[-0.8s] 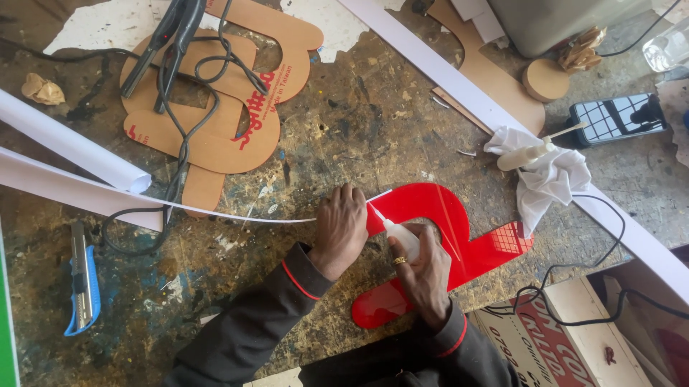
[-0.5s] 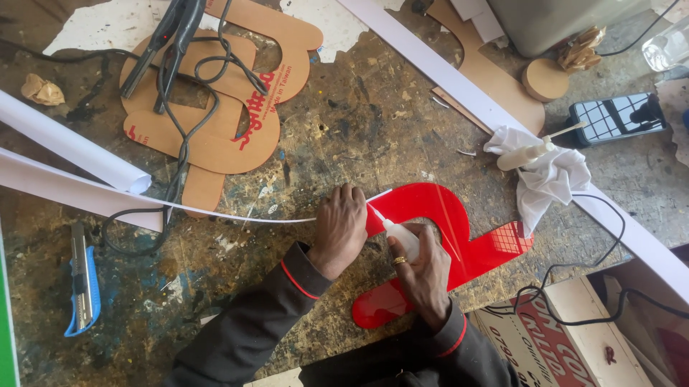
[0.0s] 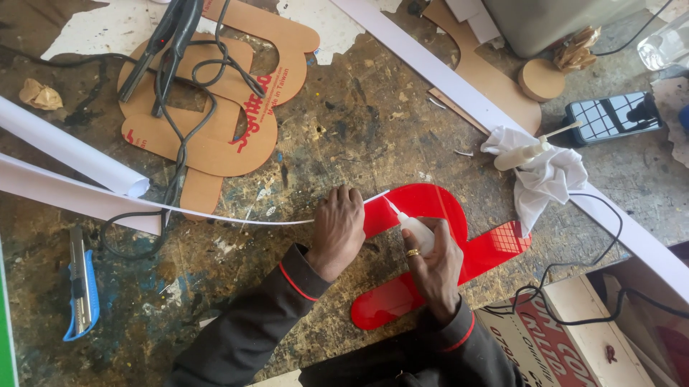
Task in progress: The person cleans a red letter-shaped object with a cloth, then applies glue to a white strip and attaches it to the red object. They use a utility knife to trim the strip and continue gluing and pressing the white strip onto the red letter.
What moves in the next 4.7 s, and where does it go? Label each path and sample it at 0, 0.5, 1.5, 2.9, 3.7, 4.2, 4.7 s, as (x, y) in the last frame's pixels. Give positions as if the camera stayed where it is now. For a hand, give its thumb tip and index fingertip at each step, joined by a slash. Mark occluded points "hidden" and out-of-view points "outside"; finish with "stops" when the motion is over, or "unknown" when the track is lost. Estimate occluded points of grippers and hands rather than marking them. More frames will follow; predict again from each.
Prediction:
small white glue bottle: (417, 233) (436, 182) (419, 145) stops
long curved white strip: (197, 213) (198, 214) (256, 228) (267, 231) (258, 228) (225, 211) (200, 213)
left hand: (352, 223)/(351, 206) (352, 222)/(349, 208) (360, 210)/(355, 209) (359, 209)/(359, 215) (359, 214)/(353, 212) (352, 218)/(353, 215) (354, 204)/(355, 218)
right hand: (402, 233)/(417, 221) (424, 191)/(447, 167) (390, 203)/(388, 196) (389, 200)/(388, 202) (388, 200)/(389, 196) (383, 191)/(382, 195) (374, 206)/(374, 199)

